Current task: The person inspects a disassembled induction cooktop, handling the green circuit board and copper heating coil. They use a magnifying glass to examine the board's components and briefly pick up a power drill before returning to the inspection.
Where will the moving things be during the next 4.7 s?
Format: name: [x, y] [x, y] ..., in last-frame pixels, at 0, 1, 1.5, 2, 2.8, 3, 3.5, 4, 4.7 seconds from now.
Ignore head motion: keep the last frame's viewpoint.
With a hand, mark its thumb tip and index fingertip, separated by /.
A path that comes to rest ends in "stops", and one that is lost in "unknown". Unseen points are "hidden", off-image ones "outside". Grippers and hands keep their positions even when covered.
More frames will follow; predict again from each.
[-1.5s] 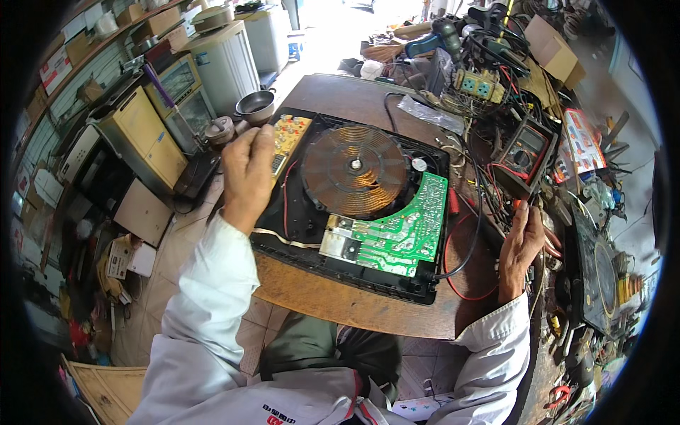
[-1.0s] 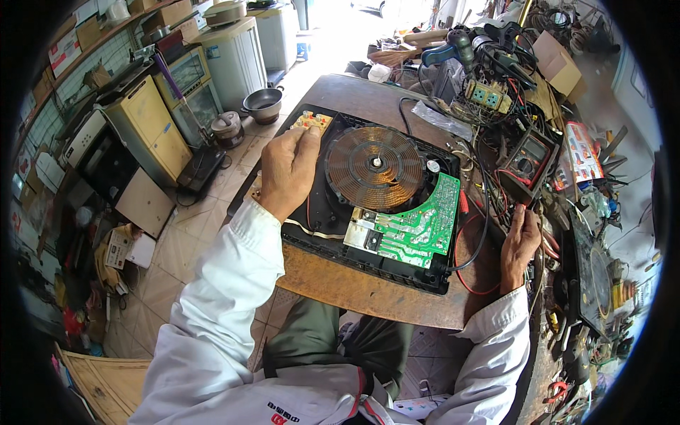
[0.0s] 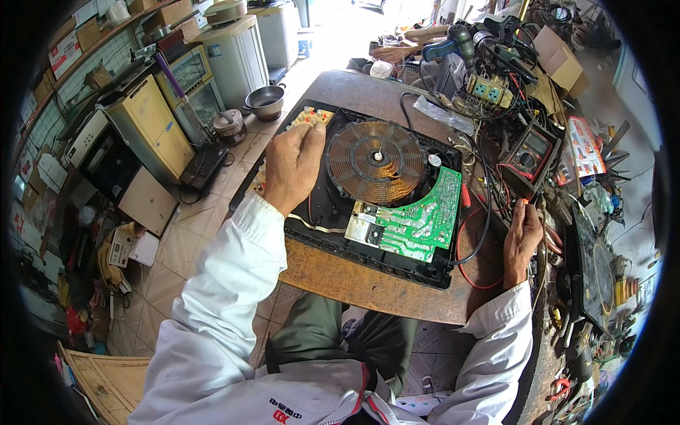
left hand: [320, 126]/[311, 150] [318, 135]/[310, 153] [336, 152]/[315, 171] [344, 169]/[321, 183] [343, 167]/[322, 181] [343, 166]/[322, 178] [348, 167]/[327, 179] [344, 173]/[320, 186] [348, 166]/[323, 180]
right hand: [520, 201]/[517, 215] [515, 202]/[512, 216] [530, 182]/[534, 184] [477, 141]/[483, 141] [484, 154]/[484, 149] [497, 169]/[497, 164] [500, 152]/[503, 152] [480, 148]/[480, 141] [500, 180]/[496, 171]

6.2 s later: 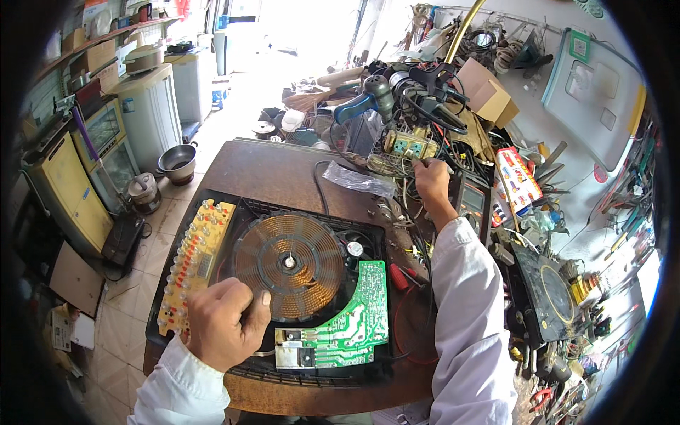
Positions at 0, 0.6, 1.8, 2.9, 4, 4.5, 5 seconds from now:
left hand: [262, 295]/[240, 312] [264, 301]/[241, 316] [264, 303]/[241, 319] [267, 286]/[246, 300] [274, 294]/[260, 292] [285, 305]/[271, 306] [277, 299]/[265, 303]
right hand: [413, 160]/[419, 168] [412, 159]/[419, 169] [414, 158]/[421, 167] [427, 210]/[425, 215] [540, 131]/[548, 118] [574, 53]/[580, 43] unknown

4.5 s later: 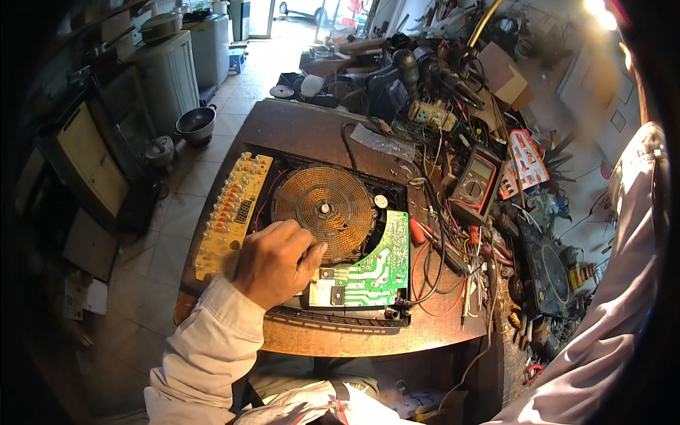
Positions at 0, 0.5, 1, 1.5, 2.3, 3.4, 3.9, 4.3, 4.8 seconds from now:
left hand: [319, 246]/[306, 246] [312, 240]/[301, 243] [317, 249]/[304, 246] [311, 301]/[309, 257] [312, 299]/[307, 265] stops

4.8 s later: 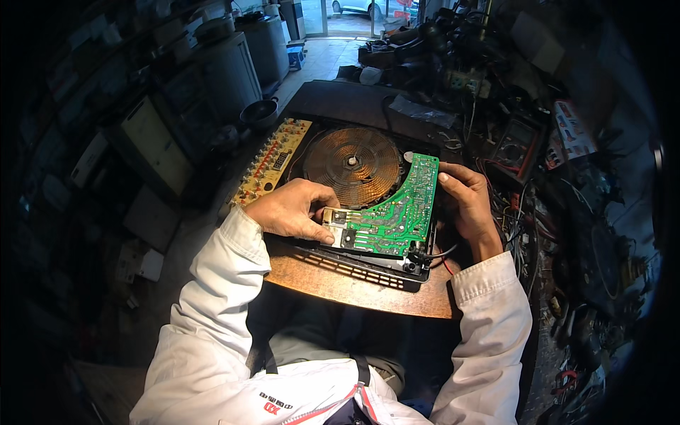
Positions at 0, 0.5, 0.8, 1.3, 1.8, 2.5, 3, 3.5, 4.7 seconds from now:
left hand: [331, 244]/[334, 217] [332, 244]/[334, 218] [331, 245]/[333, 218] [329, 244]/[332, 218] [330, 245]/[332, 219] [331, 245]/[334, 218] [333, 245]/[333, 218] [332, 244]/[335, 217] [337, 192]/[341, 213]

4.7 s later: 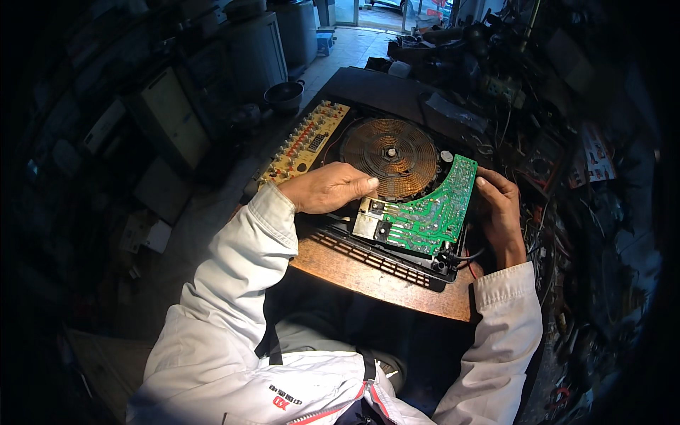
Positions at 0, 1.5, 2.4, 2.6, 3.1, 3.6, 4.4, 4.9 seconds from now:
left hand: [376, 182]/[374, 204] [379, 179]/[374, 203] [375, 193]/[371, 201] [372, 194]/[371, 201] [367, 195]/[366, 201] stops

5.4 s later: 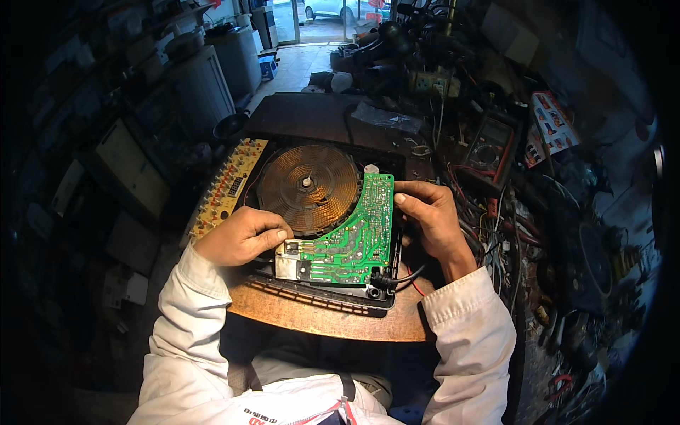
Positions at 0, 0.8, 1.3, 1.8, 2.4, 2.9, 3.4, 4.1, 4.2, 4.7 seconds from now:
left hand: [285, 235]/[291, 237] [285, 234]/[288, 238] [285, 233]/[289, 237] [288, 232]/[289, 235] [291, 232]/[293, 234] [291, 232]/[293, 235] [292, 233]/[293, 235] [291, 235]/[297, 225] [291, 237]/[297, 223] [298, 249]/[305, 223]

